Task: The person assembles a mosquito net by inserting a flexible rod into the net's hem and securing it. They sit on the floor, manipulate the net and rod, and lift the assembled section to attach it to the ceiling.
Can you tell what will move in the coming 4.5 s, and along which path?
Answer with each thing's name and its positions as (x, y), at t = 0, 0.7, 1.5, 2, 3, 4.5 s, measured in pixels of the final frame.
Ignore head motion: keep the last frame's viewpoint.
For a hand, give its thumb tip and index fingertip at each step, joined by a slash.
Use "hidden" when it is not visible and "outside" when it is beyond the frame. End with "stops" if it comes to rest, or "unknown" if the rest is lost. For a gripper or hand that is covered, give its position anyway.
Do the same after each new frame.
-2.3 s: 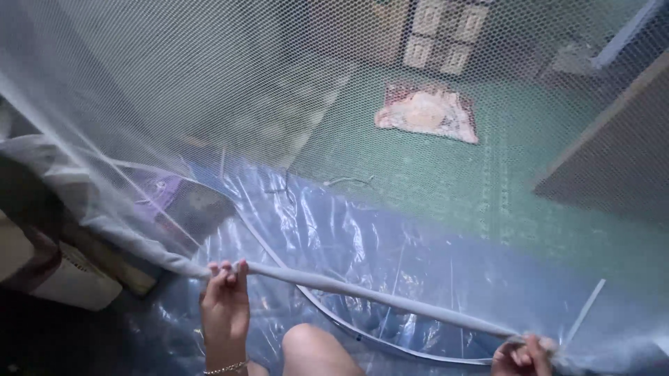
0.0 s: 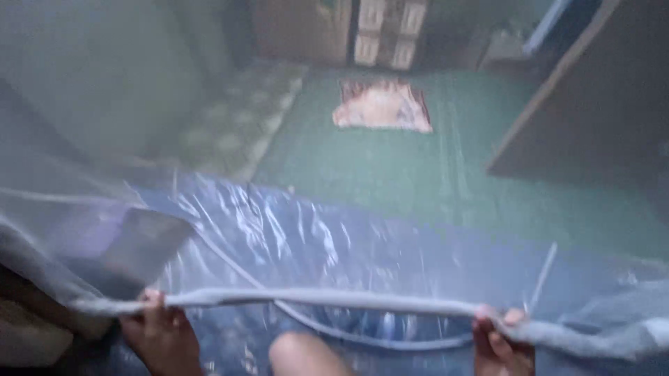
white mesh mosquito net flap: (329, 298) (340, 267) (337, 274) (342, 255) (349, 248) (331, 202)
left hand: (157, 294)/(152, 292) (149, 262)/(149, 250) (124, 253)/(120, 261) (141, 229)/(132, 226) (130, 214)/(134, 209) (143, 180)/(140, 181)
right hand: (498, 331)/(510, 322) (512, 303)/(525, 308) (523, 295)/(547, 314) (545, 318)/(575, 321) (569, 316)/(579, 317) (522, 226)/(542, 217)

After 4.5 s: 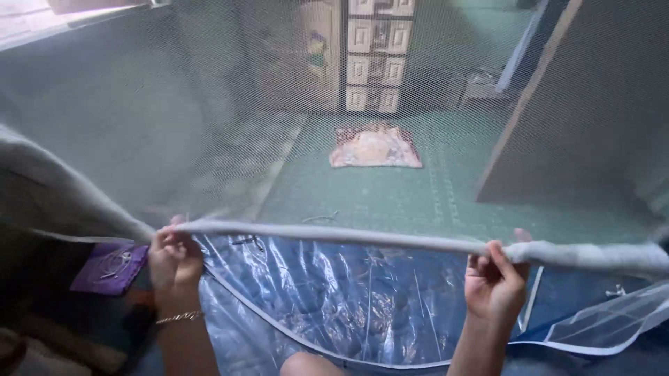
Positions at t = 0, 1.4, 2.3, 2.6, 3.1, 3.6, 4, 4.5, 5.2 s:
white mesh mosquito net flap: (334, 234) (336, 219) (341, 202) (341, 220) (338, 221) (338, 218) (331, 225) (322, 204) (323, 175)
left hand: (171, 222)/(169, 224) (131, 231)/(111, 214) (130, 228)/(133, 222) (123, 219)/(118, 219) (98, 234)/(93, 226) (80, 221)/(82, 218) (63, 206)/(77, 223) (65, 198)/(75, 201) (85, 185)/(65, 187)
right hand: (497, 247)/(511, 238) (524, 225)/(524, 227) (544, 235)/(561, 230) (558, 237)/(549, 247) (595, 251)/(595, 236) (592, 219)/(610, 230) (571, 207)/(603, 200) (542, 193)/(559, 198) (563, 170)/(567, 174)

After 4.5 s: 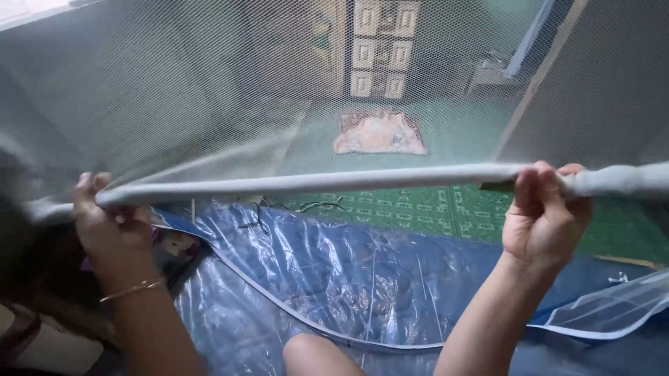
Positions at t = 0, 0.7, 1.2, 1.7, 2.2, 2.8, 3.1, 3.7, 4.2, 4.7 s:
white mesh mosquito net flap: (329, 181) (330, 151) (340, 153) (352, 141) (348, 143) (351, 147) (328, 131) (329, 134) (340, 99) (358, 78)
left hand: (79, 176)/(88, 179) (98, 162)/(79, 165) (110, 160)/(99, 154) (92, 148)/(85, 136) (80, 146)/(81, 140) (74, 134)/(68, 137) (28, 130)/(38, 130) (20, 126)/(35, 127) (84, 102)/(74, 107) (100, 88)/(108, 74)
right hand: (550, 168)/(566, 173) (572, 145)/(575, 149) (579, 157)/(593, 161) (616, 143)/(614, 145) (606, 144)/(620, 147) (631, 145)/(621, 157) (603, 138)/(623, 140) (629, 112)/(631, 106) (610, 102)/(618, 101) (606, 81)/(616, 88)

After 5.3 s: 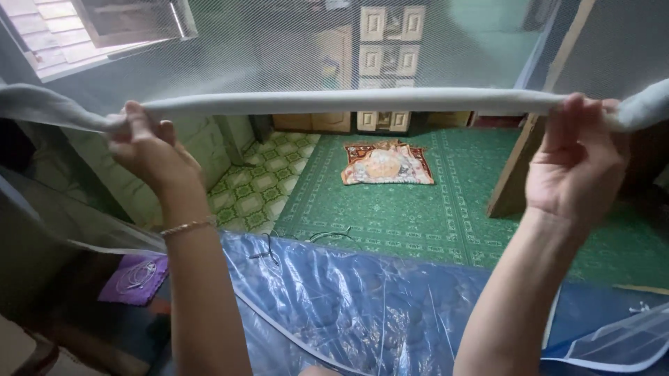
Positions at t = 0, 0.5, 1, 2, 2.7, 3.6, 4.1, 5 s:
white mesh mosquito net flap: (355, 99) (362, 89) (343, 84) (315, 73) (356, 46) (347, 31) (357, 5) (366, 9)
left hand: (130, 106)/(135, 110) (130, 99)/(134, 99) (120, 84)/(124, 90) (75, 72)/(74, 75) (109, 51)/(104, 35) (133, 43)/(129, 32) (141, 17)/outside outside/(484, 11)
right hand: (590, 111)/(600, 114) (588, 79)/(591, 81) (577, 85)/(608, 78) (558, 97)/(577, 104) (576, 56)/(582, 71) (553, 28)/(561, 30) (626, 8)/outside outside/(607, 14)

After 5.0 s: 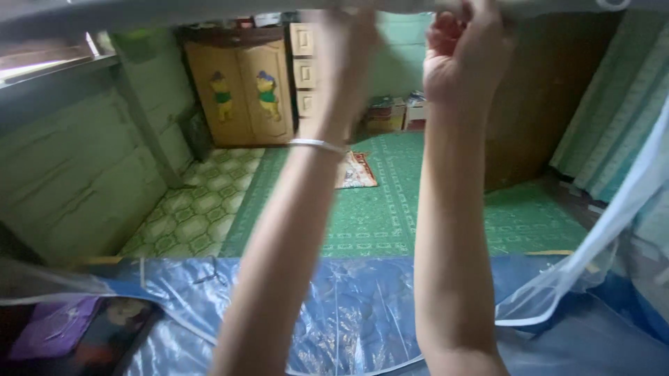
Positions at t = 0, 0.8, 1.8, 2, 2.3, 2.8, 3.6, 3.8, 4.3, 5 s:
white mesh mosquito net flap: (272, 6) (281, 22) (281, 11) (280, 8) (279, 25) (285, 31) (272, 40) (270, 41) (269, 44) (304, 43)
left hand: outside/(375, 7) outside outside outside outside outside outside outside outside (229, 25)/(231, 11)
right hand: outside/(474, 11) outside (505, 3)/(516, 7) (506, 0)/(510, 7) (511, 12)/(513, 11) (542, 10)/outside outside outside outside outside/(566, 17)

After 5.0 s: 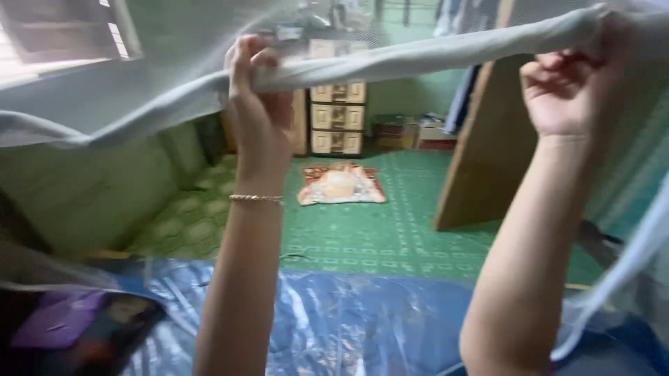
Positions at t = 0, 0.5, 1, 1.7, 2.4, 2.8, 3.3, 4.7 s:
white mesh mosquito net flap: (334, 70) (301, 97) (281, 91) (259, 87) (213, 118) (207, 121) (183, 96) (140, 58)
left hand: (271, 52)/(272, 40) (229, 91)/(230, 86) (36, 126)/(54, 131) outside/(11, 145) outside outside outside outside
right hand: (621, 38)/(582, 58) (236, 107)/(233, 94) (180, 121)/(175, 104) (145, 88)/(148, 93) (10, 90)/(39, 117) outside outside outside

